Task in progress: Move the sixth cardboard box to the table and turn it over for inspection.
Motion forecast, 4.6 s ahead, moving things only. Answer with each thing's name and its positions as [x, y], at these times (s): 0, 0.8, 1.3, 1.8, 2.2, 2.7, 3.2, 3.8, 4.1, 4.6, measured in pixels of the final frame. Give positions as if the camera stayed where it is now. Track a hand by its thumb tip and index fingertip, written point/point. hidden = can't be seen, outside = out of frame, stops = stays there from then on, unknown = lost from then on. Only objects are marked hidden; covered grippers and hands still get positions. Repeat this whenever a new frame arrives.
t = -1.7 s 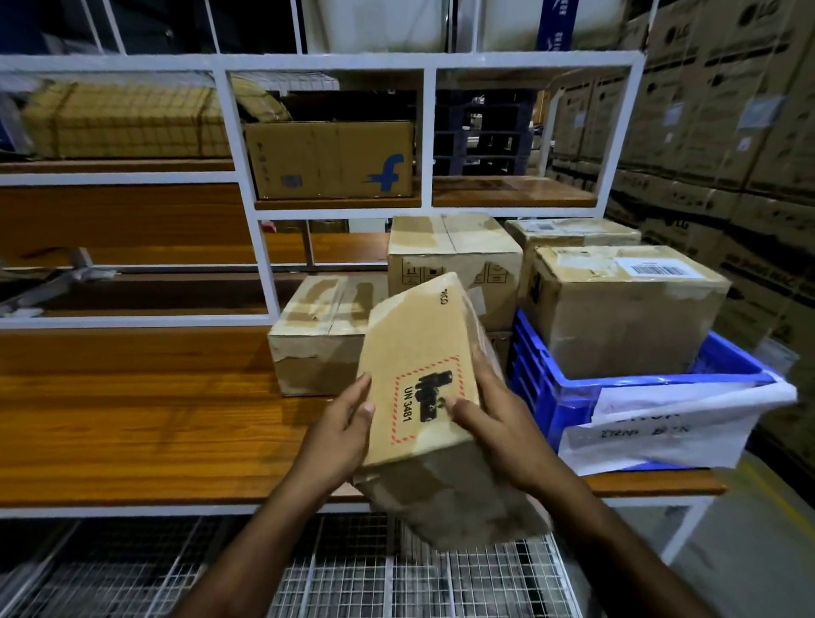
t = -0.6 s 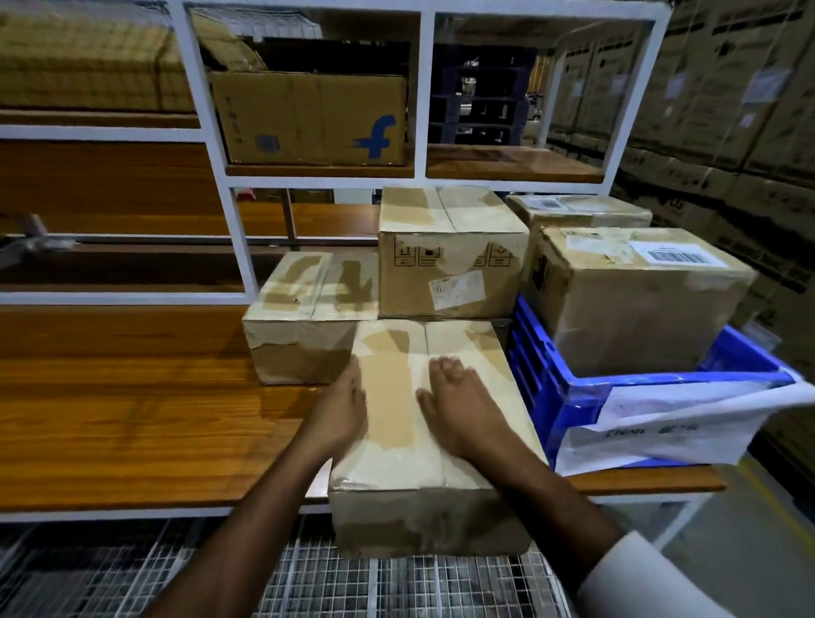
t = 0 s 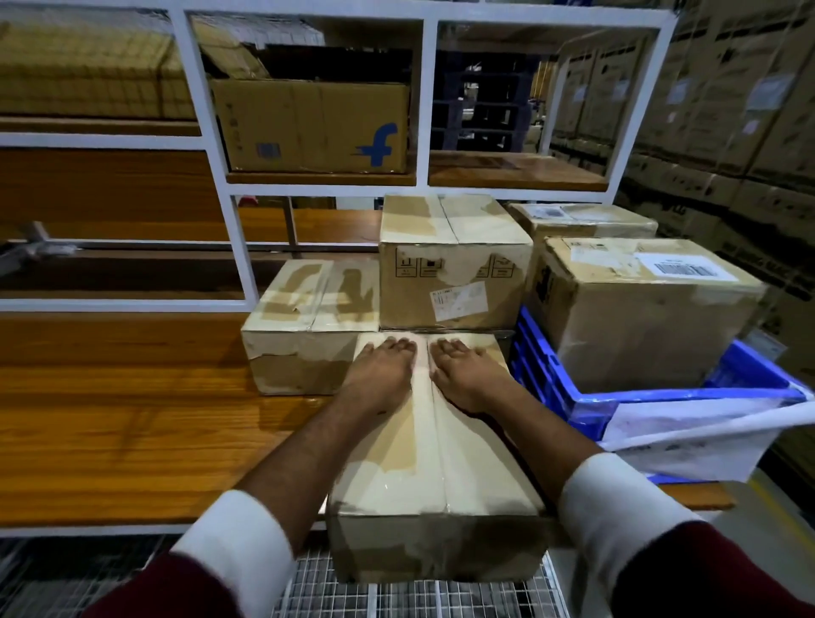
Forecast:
taped cardboard box: [433, 459] [435, 458] [437, 460] [436, 465] [442, 457] [440, 384] [438, 401] [433, 391] stops
left hand: [407, 363]/[412, 339] [426, 407]/[429, 378] [389, 424]/[392, 400] [394, 451]/[380, 402] [391, 474]/[353, 441] [388, 422]/[311, 342] [372, 301]/[367, 280] [431, 289]/[434, 269] [387, 297]/[392, 276] [438, 319]/[441, 289]
right hand: [433, 367]/[437, 340] [444, 405]/[438, 375] [473, 429]/[469, 394] [476, 461]/[504, 408] [487, 495]/[525, 422] [501, 449]/[552, 378] [509, 310]/[496, 277] [436, 294]/[432, 272] [476, 302]/[474, 278] [446, 320]/[437, 292]

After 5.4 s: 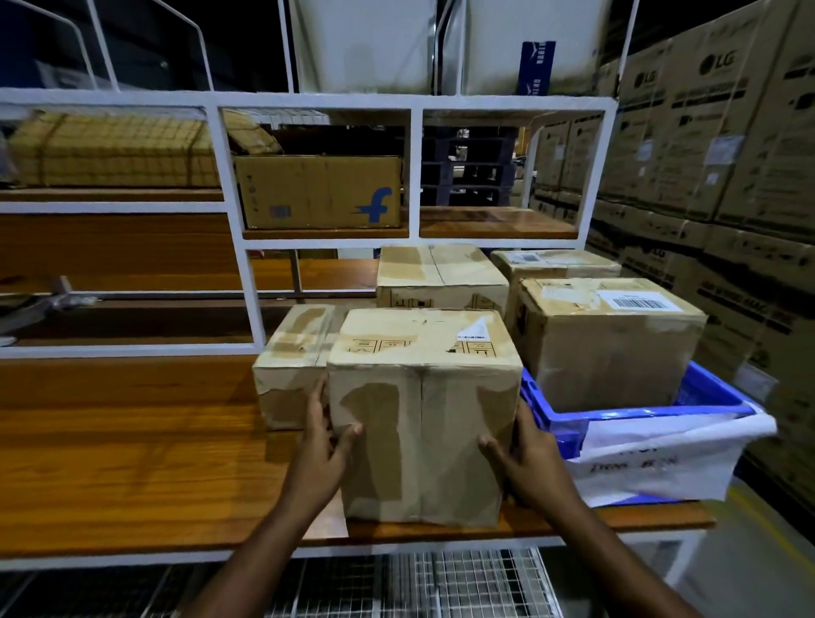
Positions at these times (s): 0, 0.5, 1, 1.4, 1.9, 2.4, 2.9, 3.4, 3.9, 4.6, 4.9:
taped cardboard box: [423, 414] [433, 465] [431, 490] [434, 444] [431, 394] [430, 392] [431, 394] [432, 393] [432, 395] [439, 401] [443, 467]
left hand: [362, 422]/[326, 372] [358, 416]/[363, 401] [379, 566]/[369, 474] [362, 384]/[340, 363] [417, 321]/[419, 296] [387, 324]/[388, 302] [425, 327]/[427, 310] [397, 343]/[397, 321] [373, 358]/[376, 335] [377, 386]/[360, 350] [368, 430]/[328, 372]
right hand: [478, 436]/[500, 386] [481, 408]/[492, 390] [499, 577]/[493, 453] [492, 397]/[515, 345] [434, 325]/[431, 299] [461, 327]/[463, 303] [434, 333]/[427, 315] [465, 335]/[462, 320] [492, 359]/[484, 340] [500, 381]/[525, 308] [521, 522]/[534, 369]

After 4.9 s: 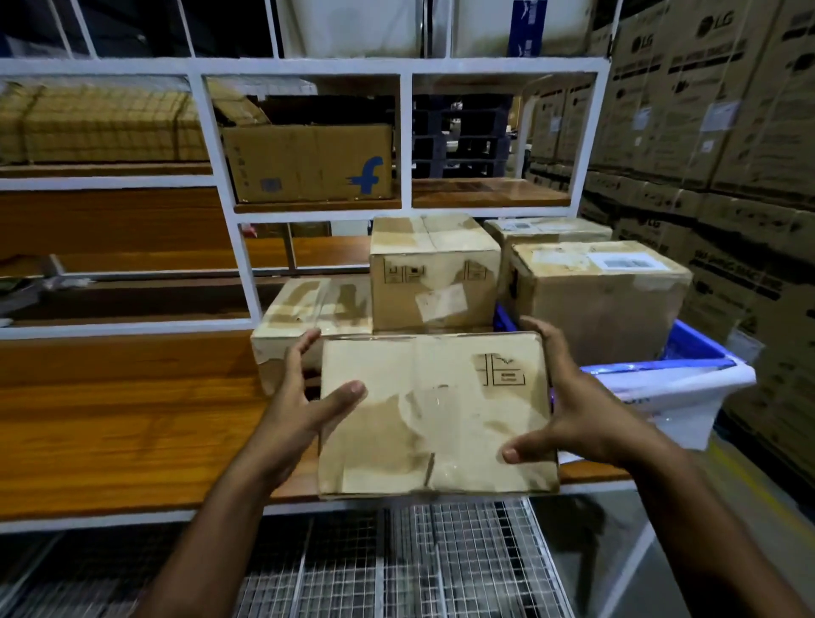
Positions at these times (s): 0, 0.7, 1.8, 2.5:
taped cardboard box: [436, 414] [401, 449] [297, 294] [305, 275]
left hand: [364, 383]/[324, 331] [352, 511]/[335, 422] [246, 311]/[237, 272] [266, 279]/[255, 245]
right hand: [509, 460]/[522, 322] [473, 506]/[468, 412] [345, 317]/[345, 267] [348, 283]/[349, 257]

